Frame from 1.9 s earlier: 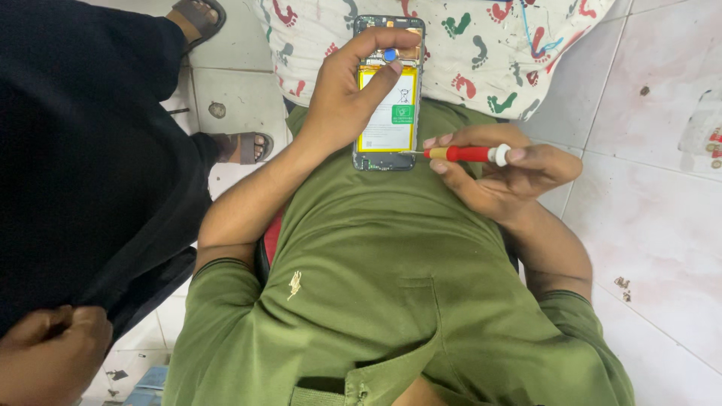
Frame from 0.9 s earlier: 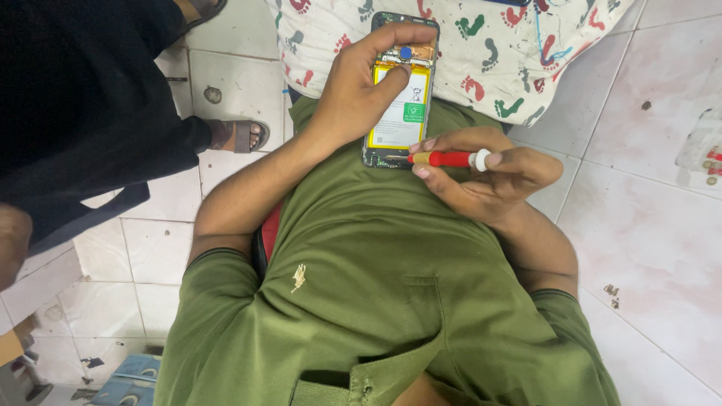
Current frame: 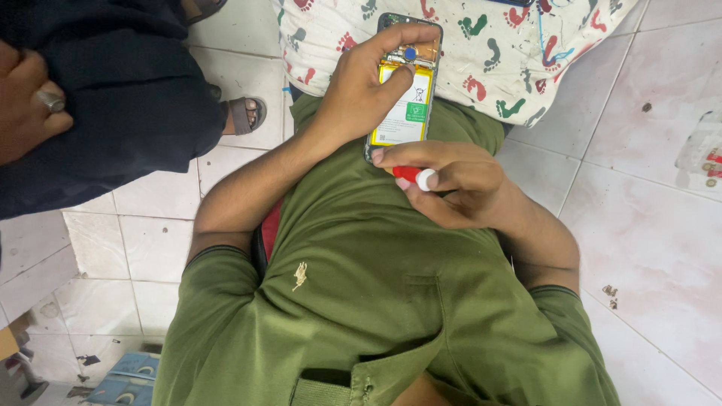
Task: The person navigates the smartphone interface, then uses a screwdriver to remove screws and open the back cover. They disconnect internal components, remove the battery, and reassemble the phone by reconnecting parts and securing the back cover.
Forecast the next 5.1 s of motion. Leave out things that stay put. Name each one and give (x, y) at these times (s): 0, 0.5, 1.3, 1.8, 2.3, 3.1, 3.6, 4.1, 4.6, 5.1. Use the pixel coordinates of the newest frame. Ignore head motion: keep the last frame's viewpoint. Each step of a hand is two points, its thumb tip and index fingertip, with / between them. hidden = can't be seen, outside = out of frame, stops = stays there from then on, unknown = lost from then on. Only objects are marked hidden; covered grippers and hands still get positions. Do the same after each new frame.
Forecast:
red screwdriver with white cap: (406, 174) (401, 167) (402, 152) (405, 144) (396, 147) (468, 120) (515, 79) (514, 71) (522, 82) (516, 88)
left hand: (402, 73)/(430, 32) (404, 74)/(433, 31) (406, 68)/(433, 27) (408, 72)/(433, 30) (408, 72)/(433, 31) (405, 74)/outside (398, 69)/outside stops
right hand: (399, 189)/(437, 172) (399, 184)/(432, 172) (401, 167)/(434, 141) (399, 167)/(435, 137) (405, 168)/(425, 135) (465, 125)/(534, 101) (495, 83)/(584, 82) (497, 79)/(584, 77) (502, 89)/(592, 92) (493, 93)/(584, 100)

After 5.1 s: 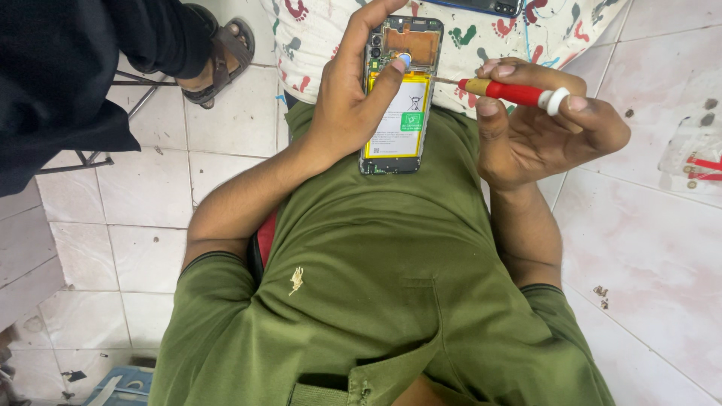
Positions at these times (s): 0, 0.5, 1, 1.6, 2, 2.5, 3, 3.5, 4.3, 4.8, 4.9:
red screwdriver with white cap: (504, 91) (499, 94) (492, 90) (464, 77) (455, 89) (454, 77) (469, 84) (463, 88) (557, 84) (483, 61) (472, 64)
left hand: (399, 65)/(396, 10) (407, 70)/(397, 25) (388, 58)/(394, 28) (390, 55)/(397, 27) (391, 58)/(396, 26) (395, 58)/(398, 22) (395, 57)/(395, 21) (393, 65)/(395, 20) (375, 92)/(407, 27) (385, 93)/(407, 32) (385, 93)/(404, 33)
right hand: (482, 97)/(569, 102) (478, 100)/(562, 105) (474, 98)/(554, 98) (449, 88)/(524, 80) (431, 91)/(507, 93) (441, 82)/(517, 75) (431, 87)/(526, 93) (430, 75)/(513, 86) (538, 86)/(601, 70) (438, 89)/(464, 42) (436, 86)/(456, 48)

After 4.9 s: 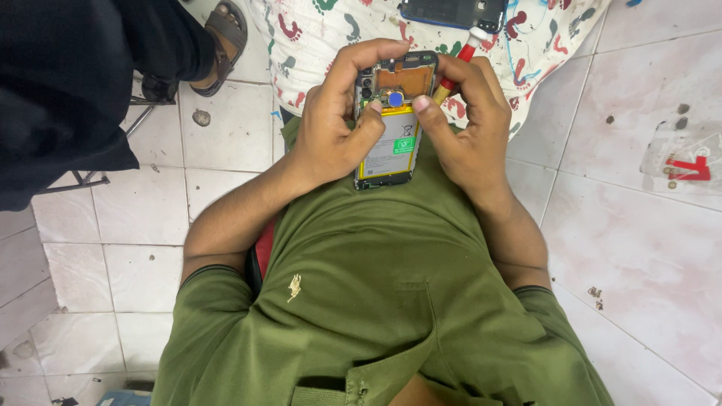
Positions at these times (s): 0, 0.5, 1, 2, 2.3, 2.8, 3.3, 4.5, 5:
red screwdriver with white cap: (451, 78) (448, 79) (450, 77) (461, 81) (520, 65) (524, 44) (495, 28) hidden hidden
left hand: (372, 107)/(387, 52) (382, 102)/(387, 49) (381, 107)/(386, 48) (385, 123)/(377, 50) (386, 113)/(380, 52) (384, 110)/(378, 51) (384, 109)/(378, 48) (376, 97)/(367, 33) (376, 95)/(367, 32)
right hand: (419, 99)/(436, 64) (421, 102)/(433, 67) (424, 105)/(435, 70) (437, 108)/(447, 77) (519, 69)/(515, 39) (532, 31)/(544, 6) outside/(498, 4) unknown

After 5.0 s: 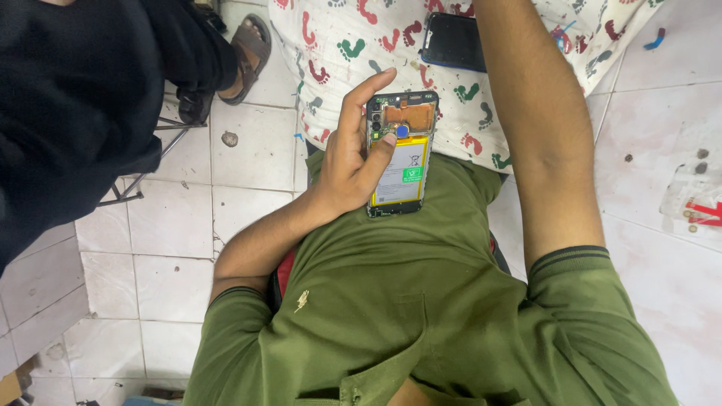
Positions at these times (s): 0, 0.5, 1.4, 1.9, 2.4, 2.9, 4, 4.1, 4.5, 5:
red screwdriver with white cap: hidden hidden (523, 158) (520, 176) (521, 149) (477, 177) (462, 189) (455, 185) (470, 186) (456, 194)
left hand: (387, 136)/(380, 80) (401, 150)/(417, 136) (414, 164)/(412, 155) (415, 163)/(412, 154) (424, 172)/(392, 98) (404, 154)/(382, 93) (404, 156)/(387, 98) (403, 158)/(388, 98) (406, 157)/(389, 101) (409, 153)/(392, 97)

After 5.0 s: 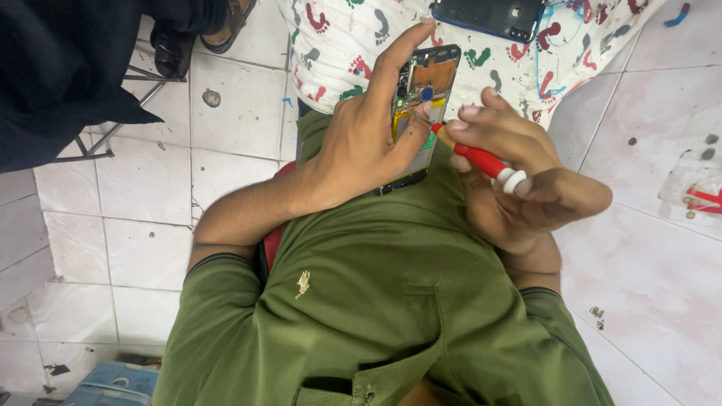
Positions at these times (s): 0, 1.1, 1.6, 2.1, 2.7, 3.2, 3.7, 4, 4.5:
smartphone with exposed yellow-edged battery: (417, 118) (416, 120) (413, 119) (413, 119) (424, 117) (422, 120) (421, 119) (423, 108) (434, 90)
red screwdriver with white cap: (472, 155) (472, 147) (469, 140) (466, 149) (507, 153) (485, 125) (479, 111) (482, 87) (483, 79)
left hand: (416, 110)/(406, 37) (414, 113)/(406, 35) (413, 112)/(402, 33) (417, 111)/(406, 35) (424, 113)/(412, 19) (409, 97)/(421, 34) (430, 102)/(414, 55) (434, 91)/(416, 39) (404, 57)/(425, 17)
right hand: (447, 141)/(529, 160) (437, 140)/(503, 143) (439, 141)/(510, 139) (426, 158)/(462, 127) (480, 146)/(531, 136) (461, 154)/(457, 135) (453, 130)/(452, 122) (462, 107)/(459, 109) (453, 123)/(468, 92)

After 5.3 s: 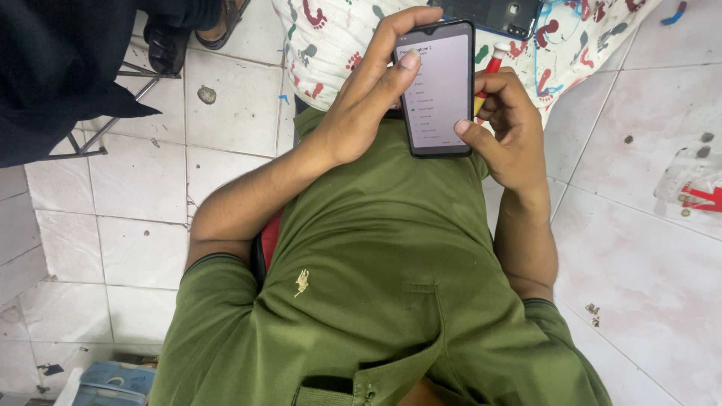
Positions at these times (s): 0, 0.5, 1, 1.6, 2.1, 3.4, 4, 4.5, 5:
smartphone with exposed yellow-edged battery: (435, 89) (436, 88) (434, 91) (436, 92) (424, 111) (419, 108) (389, 100) stops
red screwdriver with white cap: (486, 81) (491, 80) (488, 84) (491, 84) (475, 98) (471, 105) (464, 85) stops
dark blue phone back cover: (487, 12) (487, 12) (487, 12) (487, 12) (487, 12) (487, 12) (487, 12) (487, 12) outside
left hand: (405, 62)/(426, 22) (408, 64)/(425, 21) (403, 62)/(425, 23) (405, 66)/(424, 28) (432, 99)/(417, 51) (430, 88)/(411, 44) (358, 31)/outside (367, 31)/(425, 11) (363, 30)/(422, 7)
right hand: (460, 127)/(470, 93) (443, 115)/(469, 88) (467, 112)/(469, 96) (453, 115)/(470, 100) (455, 123)/(453, 116) (451, 122)/(447, 116) (484, 80)/(487, 65) (521, 18)/outside outside

